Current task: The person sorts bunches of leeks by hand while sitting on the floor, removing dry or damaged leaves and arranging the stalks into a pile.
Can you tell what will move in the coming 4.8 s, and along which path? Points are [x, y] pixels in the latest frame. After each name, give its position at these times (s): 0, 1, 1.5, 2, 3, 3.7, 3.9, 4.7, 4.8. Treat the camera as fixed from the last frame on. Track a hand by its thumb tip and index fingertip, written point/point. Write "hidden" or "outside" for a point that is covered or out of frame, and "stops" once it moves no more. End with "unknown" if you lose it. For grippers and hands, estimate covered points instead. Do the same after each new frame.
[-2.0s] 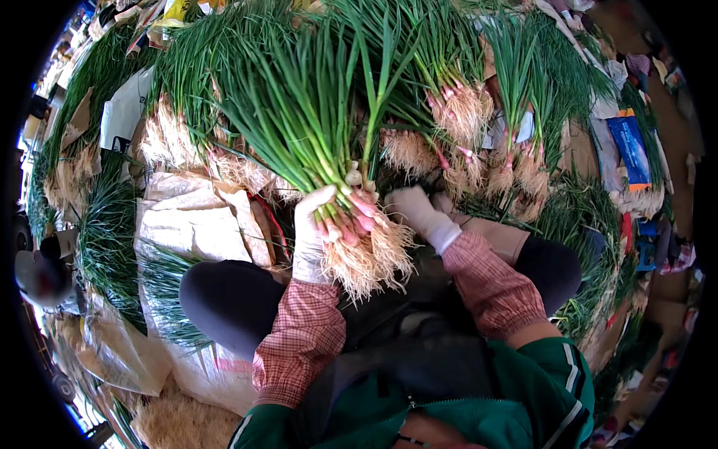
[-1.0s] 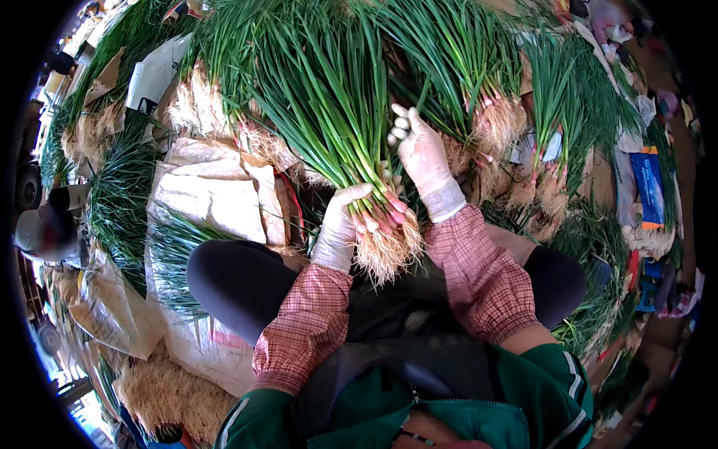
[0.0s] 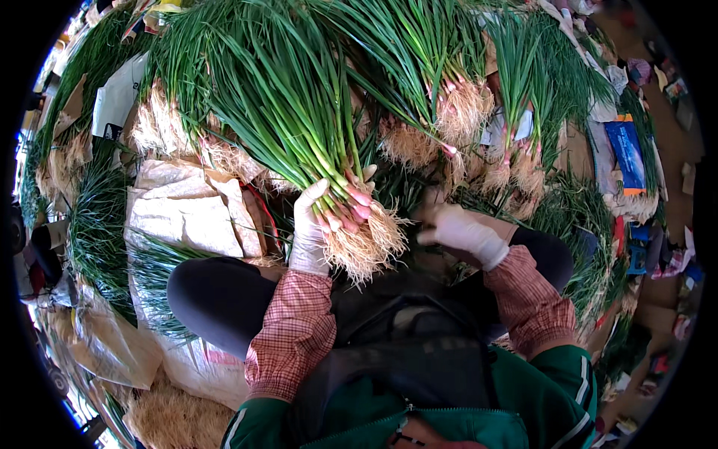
large bunch of leeks: [312, 140] [321, 143] [312, 144] [319, 138] [313, 138] [324, 132] stops
left hand: [321, 178]/[352, 159] [337, 182]/[366, 169] [328, 185]/[363, 177] [324, 183]/[360, 162] [325, 181]/[366, 162] [338, 172]/[370, 162] stops
right hand: [426, 220]/[427, 199] [439, 156]/[443, 157] [381, 146]/[371, 151] [417, 106]/[422, 106] [424, 110]/[430, 105] [391, 146]/[385, 144] [434, 107]/[437, 108] [394, 123]/[403, 135] [400, 115]/[400, 123]

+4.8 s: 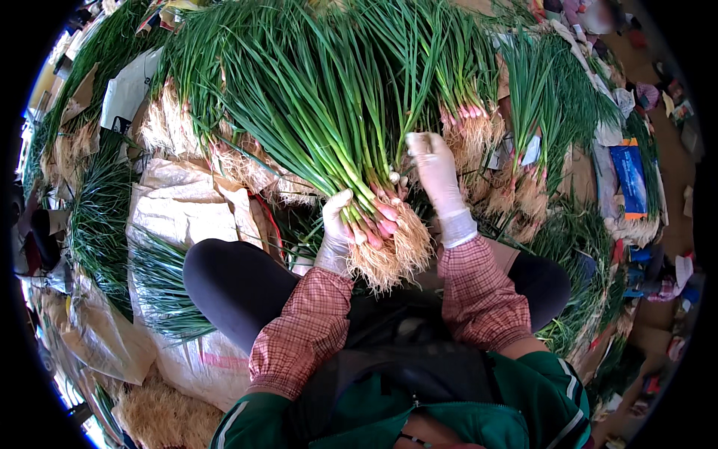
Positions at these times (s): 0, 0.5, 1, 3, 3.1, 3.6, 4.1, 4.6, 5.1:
large bunch of leeks: [339, 154] [340, 154] [337, 151] [333, 154] [336, 154] [342, 154] [344, 151] [401, 101] outside
left hand: [342, 191]/[378, 181] [324, 195]/[361, 180] [324, 191]/[363, 180] [323, 193]/[366, 172] [325, 191]/[365, 188] [335, 195]/[370, 180] [332, 176]/[376, 166] [399, 72]/[439, 69] outside
right hand: [410, 138]/[409, 145] [384, 166]/[376, 163] [403, 214]/[405, 212] [415, 201]/[411, 207] [416, 167]/[416, 174] [405, 167]/[401, 171] [385, 235]/[409, 169] [408, 172]/[510, 89] [447, 203]/[429, 201]

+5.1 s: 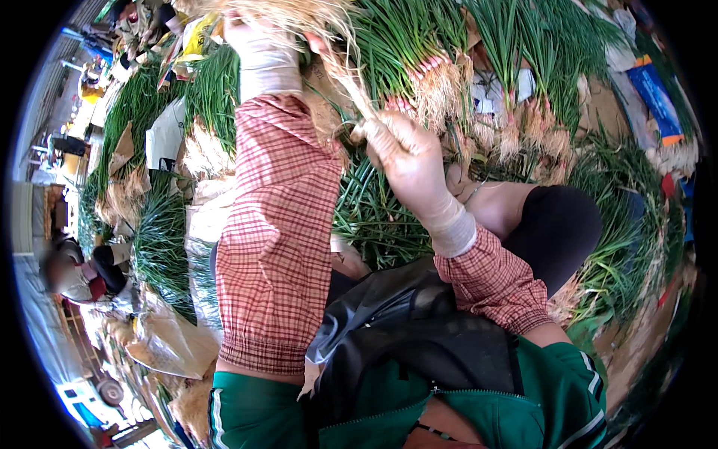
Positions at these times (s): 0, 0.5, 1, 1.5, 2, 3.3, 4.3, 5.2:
large bunch of leeks: [280, 13] [290, 2] [265, 60] [253, 72] [234, 96] [258, 300] [253, 293] [248, 300]
left hand: [232, 4]/outside [249, 6]/outside [196, 18]/[201, 3] [169, 48]/[174, 31] [115, 101]/[119, 81] [294, 313]/[298, 308] [280, 313]/[265, 316] [238, 178]/[239, 165]
right hand: [370, 126]/[360, 131] [335, 45]/[344, 19] outside outside [287, 107]/[295, 83] [424, 172]/[423, 167] [406, 186]/[405, 180] [422, 66]/[428, 66]

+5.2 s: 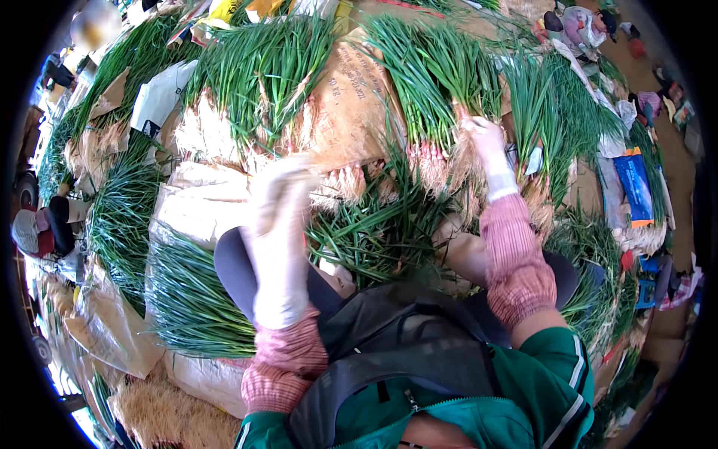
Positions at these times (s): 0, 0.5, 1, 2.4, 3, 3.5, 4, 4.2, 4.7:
small bunch of leeks: hidden hidden hidden [403, 152] [404, 151] [401, 151] [374, 147] [359, 138] [287, 119]
left hand: [302, 186]/[306, 170] [419, 178]/[425, 180] [413, 192]/[410, 188] [413, 174]/[419, 183] [421, 179]/[420, 173] [412, 176]/[416, 176] [389, 167]/[394, 167] [373, 159]/[379, 156] [304, 139]/[314, 138]
right hand: [465, 123]/[468, 123] [442, 184]/[441, 179] [422, 170]/[430, 172] [418, 159]/[410, 164] [437, 138]/[448, 146] [427, 150]/[418, 156] [422, 159]/[415, 165] [429, 131]/[427, 144] [561, 96]/[553, 88]

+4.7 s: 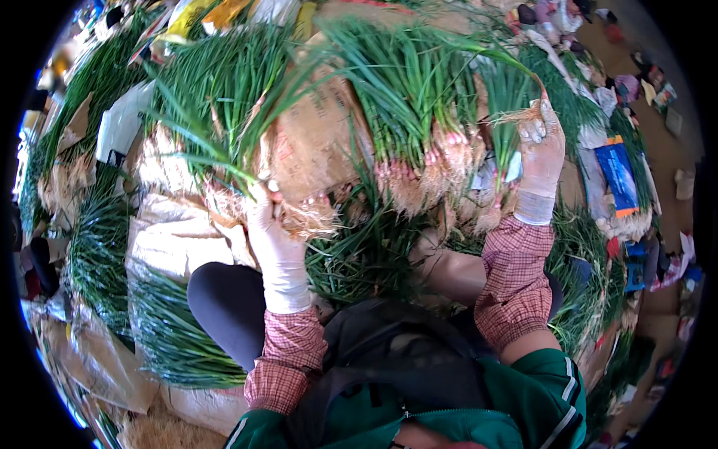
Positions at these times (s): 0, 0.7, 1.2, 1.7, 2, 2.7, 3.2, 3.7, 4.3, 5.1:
small bunch of leeks: [233, 163] [329, 180] [327, 185] [329, 183] [351, 189] [357, 194] [350, 181] [369, 181] [364, 177] [355, 182]
left hand: [254, 185]/[265, 180] [362, 197]/[371, 188] [347, 212]/[356, 215] [354, 201]/[371, 199] [379, 207]/[385, 207] [391, 222]/[389, 224] [376, 203]/[383, 205] [390, 204]/[392, 208] [372, 196]/[384, 206] [390, 211]/[391, 214]
right hand: [545, 107]/[535, 96] [414, 181]/[417, 177] [351, 183]/[352, 176] [434, 157]/[434, 162] [392, 203]/[393, 206] [390, 180]/[398, 179] [403, 176]/[409, 173] [399, 189]/[401, 195] [382, 191]/[373, 191] [400, 211]/[391, 220]

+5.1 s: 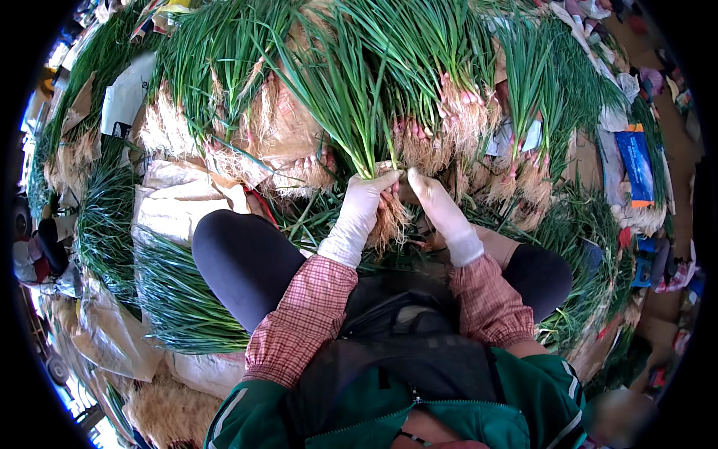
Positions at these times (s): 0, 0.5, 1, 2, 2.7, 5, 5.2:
small bunch of leeks: [359, 140] [334, 132] [353, 138] [348, 132] [367, 133] [348, 132] [348, 134]
left hand: [395, 172]/[397, 175] [371, 160]/[374, 155] [384, 171]/[385, 177] [384, 162]/[384, 160] [393, 166]/[396, 174] [386, 167]/[387, 165] [390, 170]/[388, 167]
right hand: [406, 172]/[397, 182] [426, 139]/[427, 139] [390, 150]/[384, 160] [402, 172]/[405, 173] [401, 142]/[393, 142] [431, 109]/[434, 105] [418, 109]/[417, 111]

